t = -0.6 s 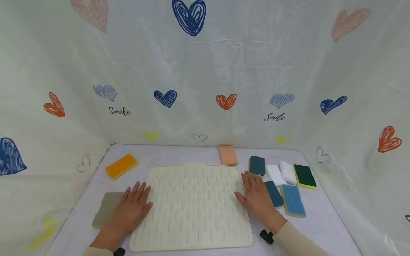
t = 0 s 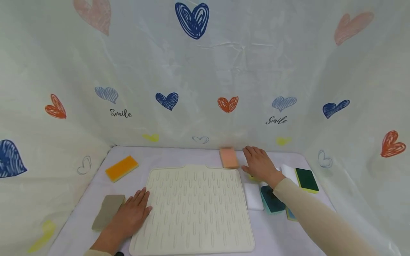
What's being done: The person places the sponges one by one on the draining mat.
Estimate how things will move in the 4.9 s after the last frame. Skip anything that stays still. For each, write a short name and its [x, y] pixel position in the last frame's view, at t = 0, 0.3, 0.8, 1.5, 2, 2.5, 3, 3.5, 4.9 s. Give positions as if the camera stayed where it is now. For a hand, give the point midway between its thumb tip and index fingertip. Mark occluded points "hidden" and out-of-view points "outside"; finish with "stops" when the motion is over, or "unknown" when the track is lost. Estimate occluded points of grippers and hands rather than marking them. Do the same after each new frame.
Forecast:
peach pink sponge: [229, 158] [229, 158] [229, 158] [230, 159] [232, 156] [229, 158] [207, 170] [171, 177] [158, 181]
right hand: [242, 160] [235, 157] [230, 157] [229, 159] [233, 157] [231, 159] [208, 170] [173, 179] [159, 183]

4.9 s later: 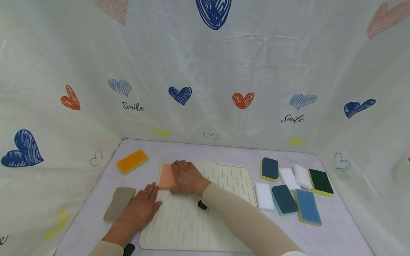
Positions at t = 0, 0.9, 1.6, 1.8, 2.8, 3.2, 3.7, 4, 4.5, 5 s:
dark blue and yellow sponge: [270, 169] [270, 169] [270, 169] [270, 169] [272, 169] [272, 169] [268, 163] [264, 162] [255, 162] [240, 162]
right hand: [169, 179] [176, 173] [243, 163] [260, 163] [273, 170] [273, 171] [270, 164] [266, 163] [257, 163] [241, 162]

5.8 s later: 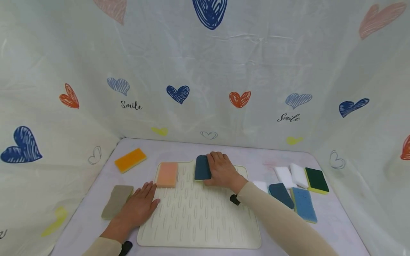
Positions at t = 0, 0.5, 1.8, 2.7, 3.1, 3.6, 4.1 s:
dark blue and yellow sponge: [203, 168] [191, 173] hidden [186, 175] stops
right hand: [204, 169] [191, 173] unknown

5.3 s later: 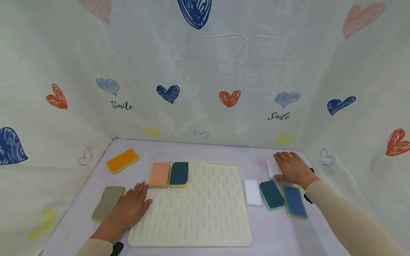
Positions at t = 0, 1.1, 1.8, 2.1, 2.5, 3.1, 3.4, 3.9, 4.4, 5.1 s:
white foam sponge: [275, 170] [275, 170] [264, 161] [253, 160] [239, 159] [220, 160] [210, 166] [199, 173] stops
right hand: [275, 169] [276, 172] [266, 164] [257, 162] [241, 161] [222, 162] [212, 167] [199, 173] [197, 174] [196, 175]

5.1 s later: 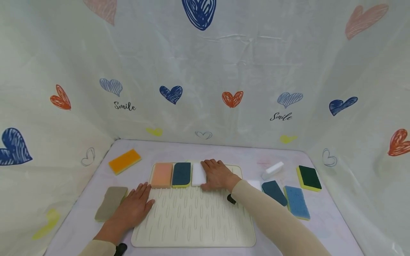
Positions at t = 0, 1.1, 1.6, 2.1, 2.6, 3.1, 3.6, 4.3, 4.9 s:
white foam sponge: [273, 170] [273, 170] [273, 170] [273, 170] [285, 174] [285, 174] [285, 174] [282, 170] [277, 164]
right hand: [199, 175] [232, 161] [262, 163] [274, 169] [284, 173] [289, 179] [287, 181] [286, 174] [279, 167]

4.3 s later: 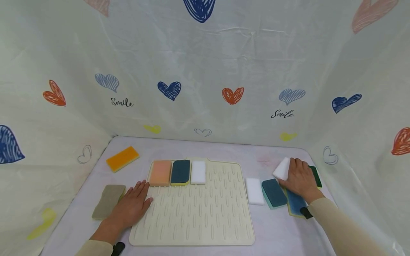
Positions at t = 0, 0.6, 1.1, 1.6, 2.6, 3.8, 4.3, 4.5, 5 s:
white foam sponge: [283, 169] [278, 163] [256, 163] [231, 166] [215, 172] stops
right hand: [286, 173] [280, 166] [256, 165] [231, 168] [215, 173] [218, 172] [266, 162] [292, 165] [313, 176]

